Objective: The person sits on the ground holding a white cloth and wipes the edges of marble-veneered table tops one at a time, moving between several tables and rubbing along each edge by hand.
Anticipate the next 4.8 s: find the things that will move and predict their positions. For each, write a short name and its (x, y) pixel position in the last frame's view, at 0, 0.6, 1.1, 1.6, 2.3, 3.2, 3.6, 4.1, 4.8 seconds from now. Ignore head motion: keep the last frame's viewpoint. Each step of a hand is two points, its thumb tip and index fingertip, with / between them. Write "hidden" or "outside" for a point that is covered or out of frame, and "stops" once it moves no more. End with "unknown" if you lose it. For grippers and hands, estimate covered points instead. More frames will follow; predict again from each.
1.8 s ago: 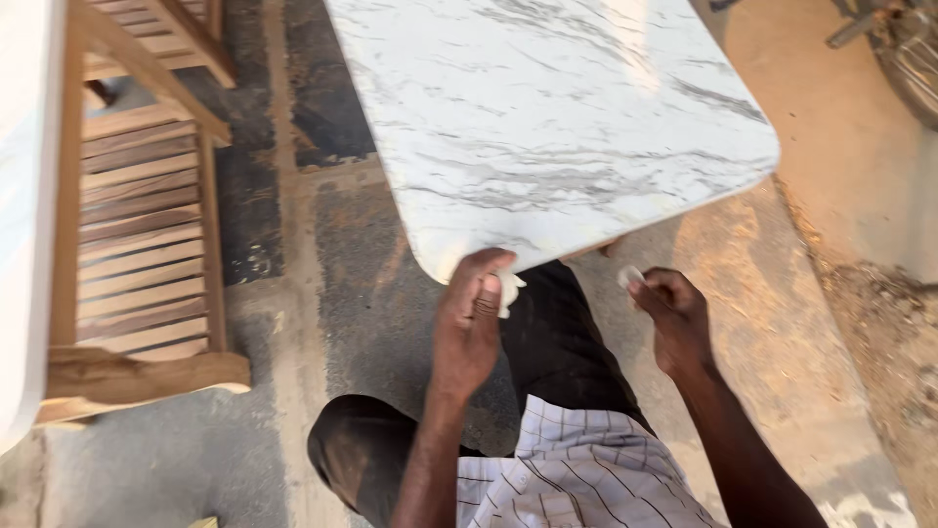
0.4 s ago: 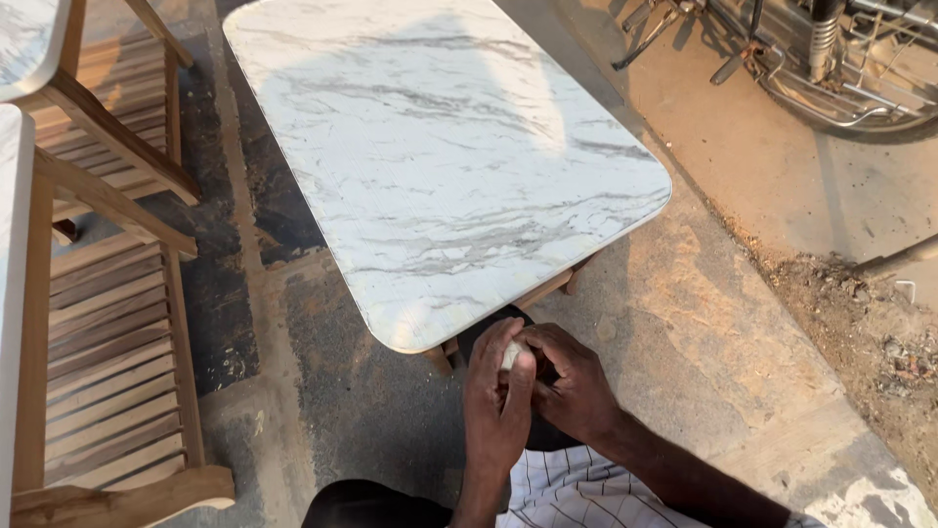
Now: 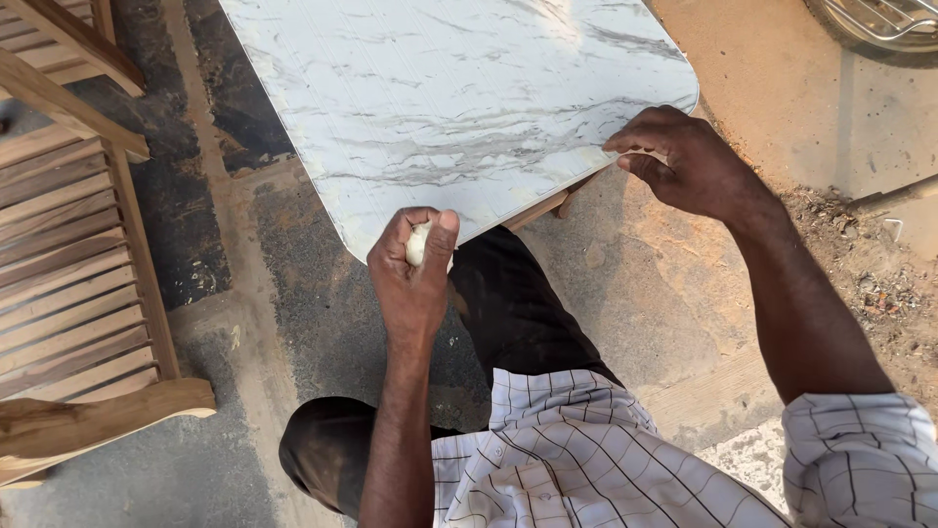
white crumpled wad: (421, 245) (416, 189) (390, 184) (374, 205) (426, 270) (327, 184) (334, 181) (334, 180) (325, 176)
left hand: (447, 220)/(449, 229) (431, 160)/(436, 150) (407, 155)/(414, 148) (387, 172)/(402, 167) (435, 251)/(431, 234) (346, 154)/(350, 167) (355, 165)/(353, 144) (356, 165)/(352, 148) (347, 149)/(358, 149)
right hand: (617, 164)/(604, 150) (595, 133)/(567, 126) (589, 127)/(580, 122) (615, 177)/(598, 181) (515, 315)/(479, 299) (514, 159)/(504, 145) (509, 159)/(503, 152) (523, 153)/(509, 149) (518, 204)/(512, 190)

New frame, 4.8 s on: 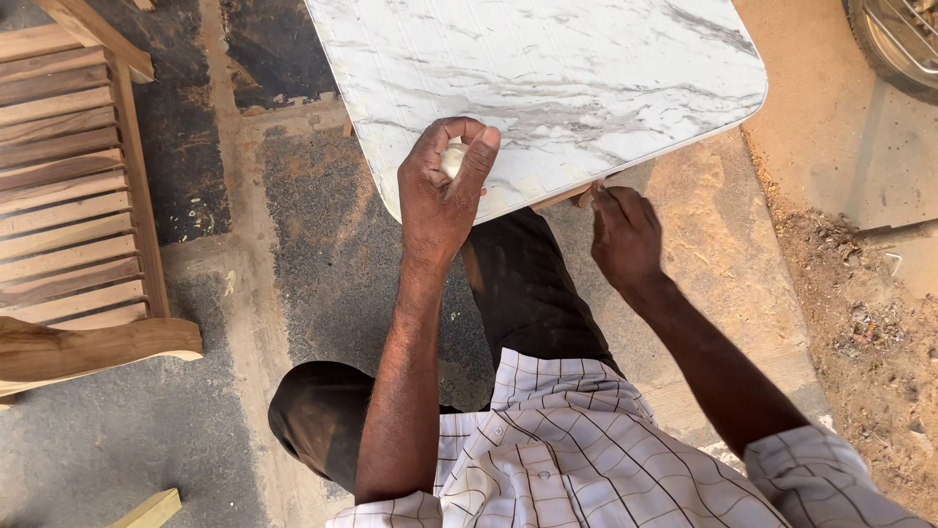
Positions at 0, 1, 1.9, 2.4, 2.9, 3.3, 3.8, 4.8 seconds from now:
white crumpled wad: (453, 158) (464, 195) (450, 158) (437, 142) (425, 144) (518, 248) (505, 301) (413, 203)
left hand: (486, 135)/(486, 136) (428, 162)/(454, 163) (433, 112)/(455, 133) (420, 125)/(413, 81) (423, 152)/(422, 103) (488, 234)/(505, 220) (454, 239)/(493, 208) (382, 175)/(393, 136)
right hand: (599, 207)/(597, 192) (583, 168)/(575, 146) (582, 168)/(568, 152) (549, 218)/(548, 190) (579, 252)/(555, 239) (542, 270)/(532, 269) (490, 347)/(485, 286) (631, 182)/(628, 177)

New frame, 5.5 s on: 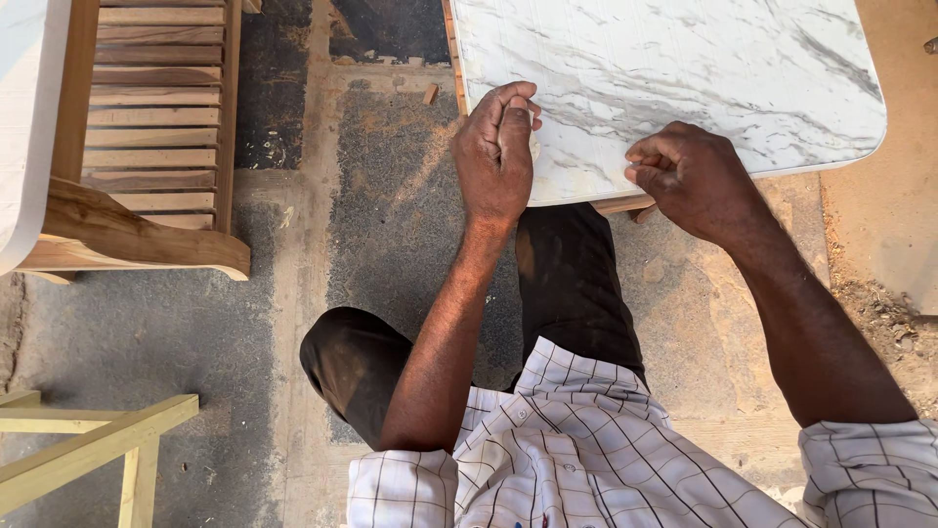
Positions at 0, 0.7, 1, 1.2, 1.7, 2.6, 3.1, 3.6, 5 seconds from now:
white crumpled wad: (531, 145) (510, 140) (515, 136) (516, 134) (513, 140) (501, 253) (523, 249) (516, 261) (499, 111)
left hand: (517, 103)/(531, 89) (528, 105)/(538, 88) (531, 103)/(540, 87) (533, 99)/(540, 85) (531, 107)/(538, 90) (518, 263)/(499, 212) (525, 248)/(528, 223) (513, 285)/(509, 232) (524, 85)/(533, 91)
right hand: (630, 174)/(634, 164) (635, 171)/(633, 172) (628, 178)/(642, 181) (643, 158)/(648, 142) (612, 213)/(611, 201) (601, 273)/(540, 247) (529, 277)/(535, 231) (546, 270)/(530, 230) (584, 175)/(582, 168)

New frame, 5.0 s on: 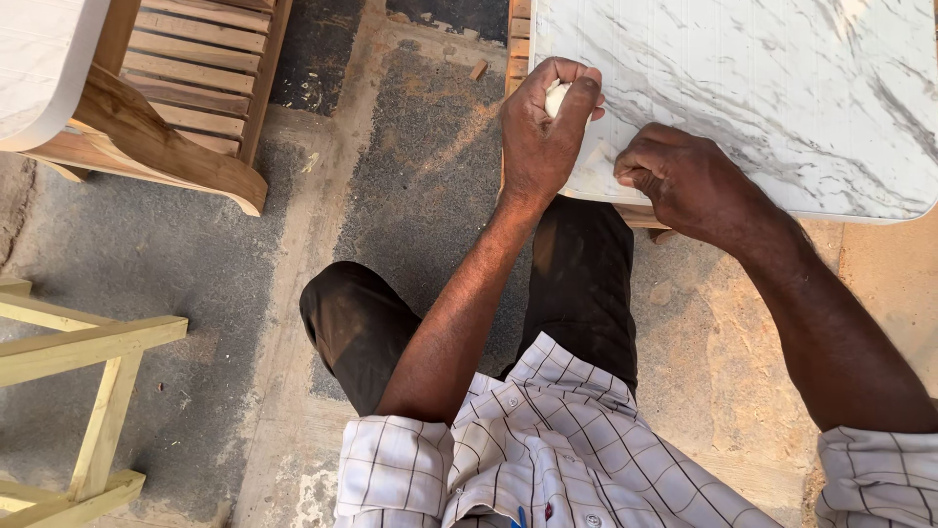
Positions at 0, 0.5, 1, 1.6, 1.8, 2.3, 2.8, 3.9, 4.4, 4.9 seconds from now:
white crumpled wad: (558, 98) (562, 104) (565, 106) (567, 109) (569, 110) (500, 230) (516, 256) hidden hidden hidden
left hand: (591, 77)/(597, 86) (595, 82)/(600, 88) (597, 88)/(595, 93) (599, 91)/(595, 97) (602, 96)/(600, 102) (525, 263)/(480, 186) (498, 224)/(506, 212) (697, 413)/(685, 386) (714, 449)/(696, 424) (730, 482)/(710, 461)
right hand: (626, 182)/(624, 175) (628, 185)/(628, 175) (637, 186)/(639, 182) (640, 232)/(638, 231) (603, 241)/(604, 236) (577, 285)/(544, 256) (535, 268)/(547, 255) unknown

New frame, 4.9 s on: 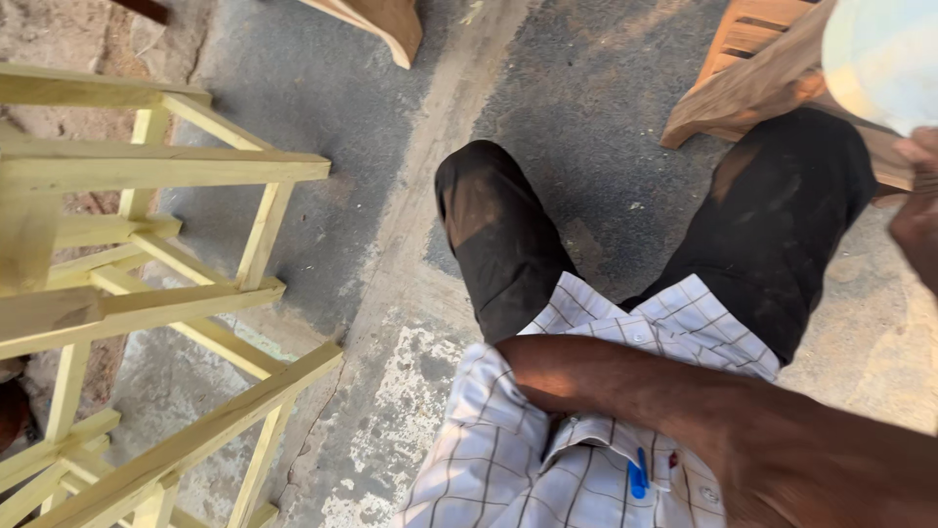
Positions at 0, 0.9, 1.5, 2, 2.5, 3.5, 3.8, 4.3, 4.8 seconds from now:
white crumpled wad: hidden (663, 184) (677, 198) (669, 209) (679, 215) (674, 211) (675, 205) (823, 33) (813, 47)
left hand: outside/(883, 495) (671, 173)/(662, 164) (676, 148)/(693, 161) (704, 203)/(705, 200) (715, 214)/(714, 212) (710, 211)/(707, 207) (715, 201)/(711, 198) (897, 26)/outside outside

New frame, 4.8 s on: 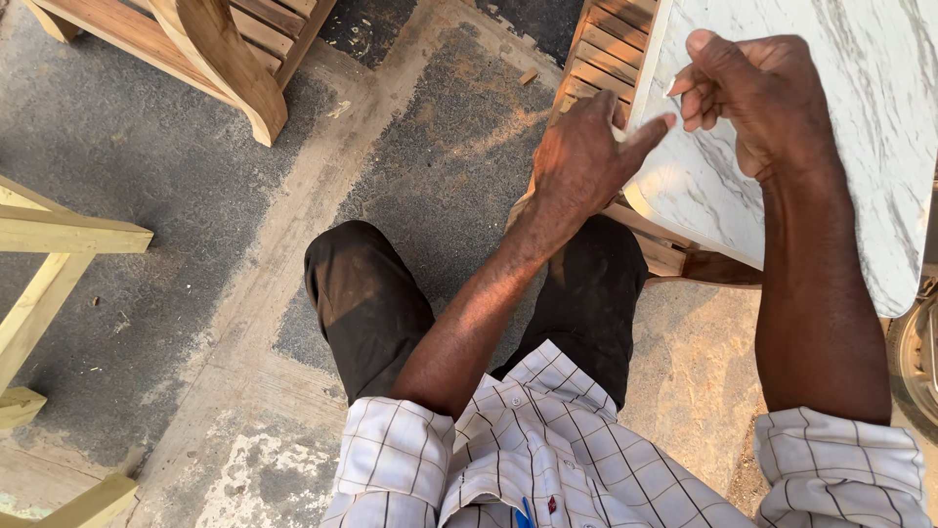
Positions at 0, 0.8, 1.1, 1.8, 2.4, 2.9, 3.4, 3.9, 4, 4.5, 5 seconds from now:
white crumpled wad: (605, 170) (597, 182) (561, 206) (500, 254) (494, 268) (454, 129) outside outside outside outside hidden
left hand: (661, 131)/(621, 134) (608, 146)/(613, 163) (573, 175)/(580, 185) (511, 233)/(516, 200) (483, 226)/(517, 211) (463, 225)/(497, 234) outside outside outside outside outside
right hand: (683, 42)/(674, 93) (736, 73)/(706, 111) (752, 76)/(718, 113) (568, 235)/(578, 188) (515, 237)/(530, 220) (496, 319)/(468, 297) (690, 160)/(714, 115) (679, 171)/(718, 134) (684, 166)/(720, 132) (676, 151)/(717, 124) (672, 252)/(671, 256)

